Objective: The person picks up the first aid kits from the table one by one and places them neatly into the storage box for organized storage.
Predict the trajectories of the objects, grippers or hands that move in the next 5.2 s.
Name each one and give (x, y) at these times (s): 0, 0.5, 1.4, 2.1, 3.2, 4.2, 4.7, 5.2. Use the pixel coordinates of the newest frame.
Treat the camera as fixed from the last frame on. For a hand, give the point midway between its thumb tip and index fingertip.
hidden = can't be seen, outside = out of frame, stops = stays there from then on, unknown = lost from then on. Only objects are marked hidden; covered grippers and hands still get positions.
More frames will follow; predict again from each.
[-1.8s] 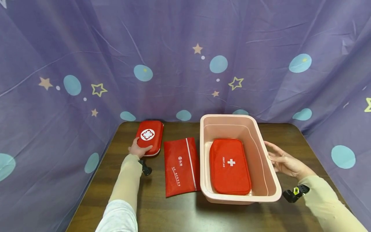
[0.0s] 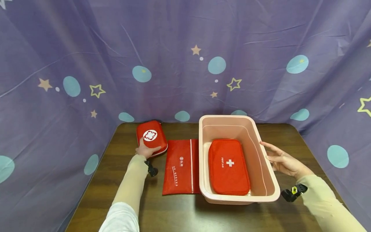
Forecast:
left hand: (148, 142) (147, 142) (138, 142) (137, 142) (133, 147) (131, 146) stops

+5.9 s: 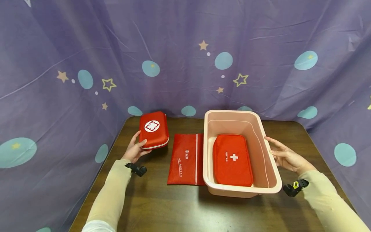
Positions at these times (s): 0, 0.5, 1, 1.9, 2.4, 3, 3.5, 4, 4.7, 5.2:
red hard first aid case with round white emblem: (154, 130) (155, 127) (157, 124) (160, 120) (162, 118) (164, 116) (166, 114) (172, 112) (182, 110) (193, 109)
left hand: (139, 135) (141, 132) (142, 131) (144, 127) (145, 125) (147, 124) (149, 121) (154, 118) (163, 116) (173, 114)

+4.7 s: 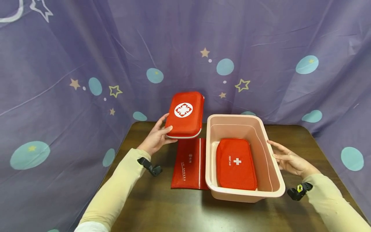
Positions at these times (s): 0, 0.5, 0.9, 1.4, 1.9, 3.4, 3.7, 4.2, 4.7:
red hard first aid case with round white emblem: (185, 114) (195, 114) (204, 115) (213, 118) (221, 124) (237, 135) (242, 137) (244, 139) (243, 148)
left hand: (167, 120) (176, 118) (184, 119) (193, 120) (203, 122) (224, 131) (228, 132) (230, 135) (232, 146)

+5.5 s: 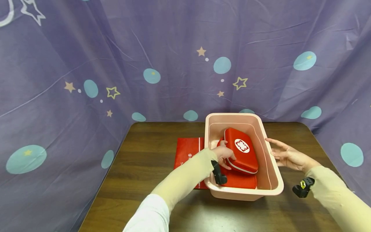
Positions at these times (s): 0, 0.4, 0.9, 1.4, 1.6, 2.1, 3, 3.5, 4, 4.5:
left hand: (228, 152) (226, 152) (225, 147) (227, 143) (227, 141) (220, 138) (200, 140) (196, 141) (188, 139) (177, 139)

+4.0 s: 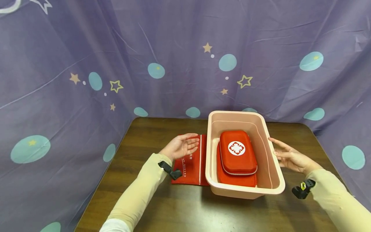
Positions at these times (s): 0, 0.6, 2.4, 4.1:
left hand: (191, 136) (180, 136) (179, 144) (184, 154)

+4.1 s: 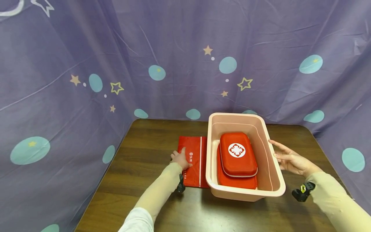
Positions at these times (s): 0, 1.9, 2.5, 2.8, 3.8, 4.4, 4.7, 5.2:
flat red pouch with white stripe: (191, 161) (191, 161) (191, 161) (191, 161) (190, 162) (188, 157) (187, 155) (184, 151)
left hand: (184, 156) (178, 155) (175, 153) (175, 153) (174, 154) (170, 152) (169, 150) (165, 147)

